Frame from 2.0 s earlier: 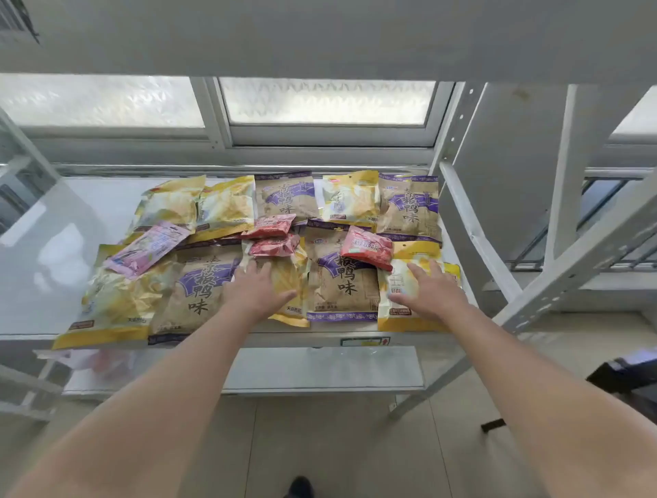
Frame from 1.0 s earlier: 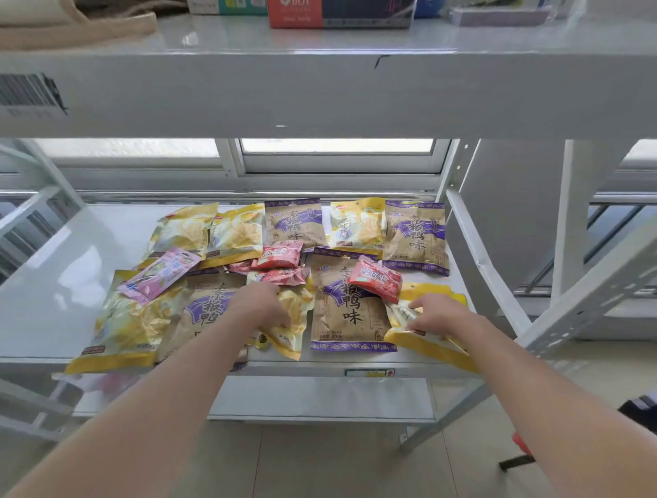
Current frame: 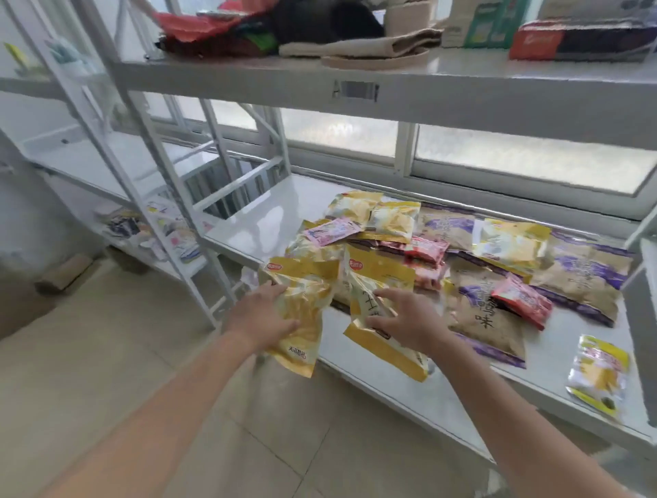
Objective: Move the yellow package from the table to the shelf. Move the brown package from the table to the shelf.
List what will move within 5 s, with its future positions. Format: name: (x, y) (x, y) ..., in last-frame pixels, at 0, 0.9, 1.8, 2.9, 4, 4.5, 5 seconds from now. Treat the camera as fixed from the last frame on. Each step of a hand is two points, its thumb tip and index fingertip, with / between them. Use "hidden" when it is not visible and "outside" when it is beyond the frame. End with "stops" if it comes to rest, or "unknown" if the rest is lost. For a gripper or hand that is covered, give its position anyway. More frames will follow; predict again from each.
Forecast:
yellow snack bag: (298, 311) outside outside outside hidden hidden hidden
yellow snack bag: (382, 311) outside outside (58, 152) (74, 150) stops
left hand: (302, 322)/(286, 284) outside outside (18, 143)/(23, 135) (37, 160)/(61, 156) (19, 196)/(41, 197) (80, 238)/(110, 237)
right hand: (361, 321)/(371, 292) outside outside (34, 145)/(49, 143) (25, 180)/(40, 184) outside (12, 286)/(25, 304)

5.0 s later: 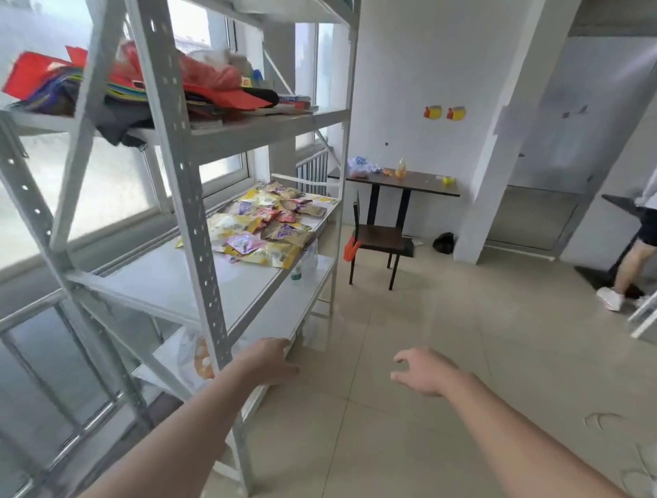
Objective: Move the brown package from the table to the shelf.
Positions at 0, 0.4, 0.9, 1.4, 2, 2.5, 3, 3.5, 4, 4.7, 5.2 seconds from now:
brown and purple snack bag: hidden (289, 234) (289, 234) (289, 234) (292, 231) (292, 227) (299, 213) (321, 221) (409, 325) outside hidden
brown and purple snack bag: hidden (308, 208) (308, 208) (308, 208) (306, 207) (306, 205) (312, 193) (319, 191) (368, 265) outside hidden
left hand: (298, 368)/(289, 340) (322, 291)/(310, 280) (325, 234)/(311, 235) (298, 221)/(278, 223) (306, 226)/(279, 228) (304, 227)/(281, 225) (308, 216)/(287, 211) (329, 226)/(308, 222) (410, 322)/(399, 336) outside unknown
right hand: (389, 376)/(394, 361) (384, 290)/(384, 286) (363, 225)/(360, 225) (323, 205)/(319, 206) (308, 212)/(294, 204) (309, 214)/(295, 205) (314, 202)/(301, 195) (318, 201)/(304, 193) (370, 277)/(351, 276) outside unknown

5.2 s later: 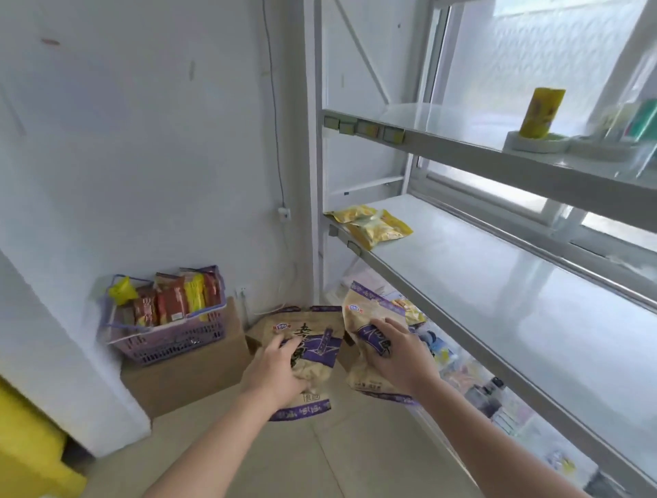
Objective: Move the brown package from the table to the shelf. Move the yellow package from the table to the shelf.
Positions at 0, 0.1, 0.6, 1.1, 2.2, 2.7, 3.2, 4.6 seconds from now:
brown and purple snack bag: (306, 359) (303, 321) (364, 240) (413, 206) (416, 213) stops
brown and purple snack bag: (377, 342) (372, 311) (409, 250) (449, 232) stops
left hand: (317, 381)/(301, 330) (314, 338)/(304, 297) (364, 251)/(366, 226) (409, 216)/(418, 197) (425, 279)/(450, 278) outside unknown
right hand: (368, 348)/(369, 316) (366, 316)/(370, 289) (399, 251)/(409, 238) (439, 231)/(444, 227) (437, 313)/(463, 326) outside unknown

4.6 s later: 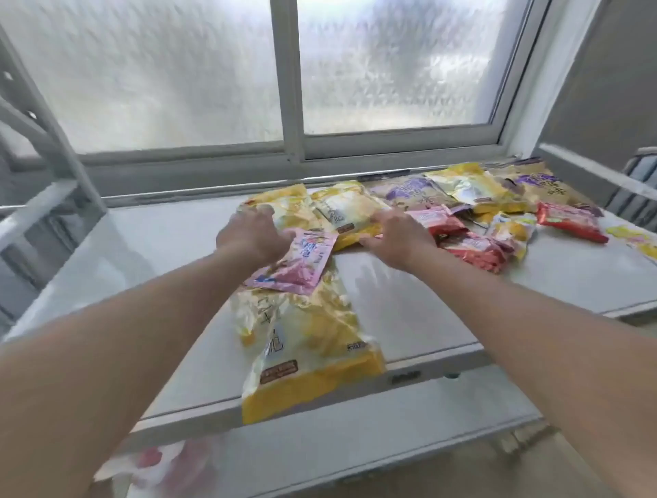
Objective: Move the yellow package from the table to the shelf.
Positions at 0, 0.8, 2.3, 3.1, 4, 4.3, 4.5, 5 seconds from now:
yellow snack bag: (281, 207) (256, 168) hidden hidden hidden hidden hidden hidden
yellow snack bag: (351, 212) (346, 186) hidden hidden hidden hidden hidden hidden
left hand: (293, 229)/(267, 213) (262, 175)/(257, 160) unknown
right hand: (361, 237)/(370, 223) (333, 183)/(337, 171) unknown

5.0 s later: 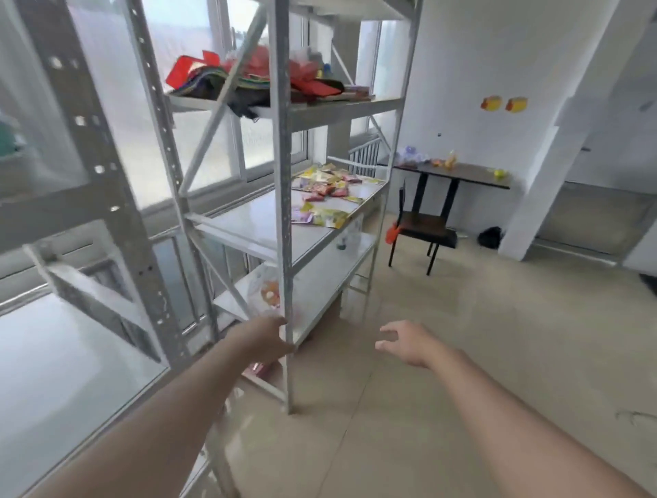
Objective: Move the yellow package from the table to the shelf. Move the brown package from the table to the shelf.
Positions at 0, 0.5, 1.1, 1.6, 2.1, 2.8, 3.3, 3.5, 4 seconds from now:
brown and purple snack bag: hidden (302, 184) (302, 184) (302, 184) (302, 184) (304, 184) (304, 160) (312, 150) (363, 184)
brown and purple snack bag: hidden hidden (338, 170) (338, 170) (338, 170) (333, 172) (334, 156) (334, 155) (362, 175)
left hand: (295, 347)/(287, 322) (367, 251)/(354, 240) (389, 196)/(380, 195) (381, 187)/(370, 187) (342, 178)/(331, 178) (321, 183)/(305, 186) (311, 161)/(306, 153) (318, 152)/(314, 142) (373, 180)/(359, 179)
right hand: (374, 346)/(381, 331) (420, 251)/(420, 248) (418, 197)/(417, 197) (397, 182)/(393, 183) (363, 171)/(358, 169) (333, 176)/(328, 169) (333, 160)/(330, 153) (333, 158)/(329, 151) (364, 180)/(354, 176)

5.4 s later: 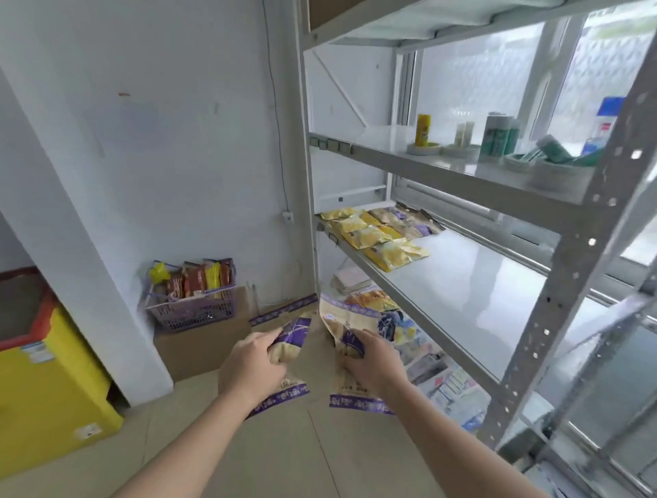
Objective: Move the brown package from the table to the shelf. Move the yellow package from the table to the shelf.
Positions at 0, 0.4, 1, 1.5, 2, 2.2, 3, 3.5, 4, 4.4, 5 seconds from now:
brown and purple snack bag: (281, 354) (311, 277) (427, 240) (446, 247) (429, 236) (429, 236) hidden hidden hidden hidden hidden
brown and purple snack bag: (355, 354) (354, 286) (473, 264) (478, 264) (469, 258) (469, 258) hidden hidden hidden hidden hidden
left hand: (281, 357)/(283, 325) (310, 283)/(317, 265) (429, 241)/(432, 241) (453, 251)/(459, 239) (388, 313)/(410, 306) (400, 385)/(443, 381) unknown
right hand: (343, 356)/(346, 327) (349, 287)/(357, 274) (462, 262)/(472, 260) (469, 256)/(491, 257) (405, 330)/(433, 338) (417, 435)/(453, 465) unknown

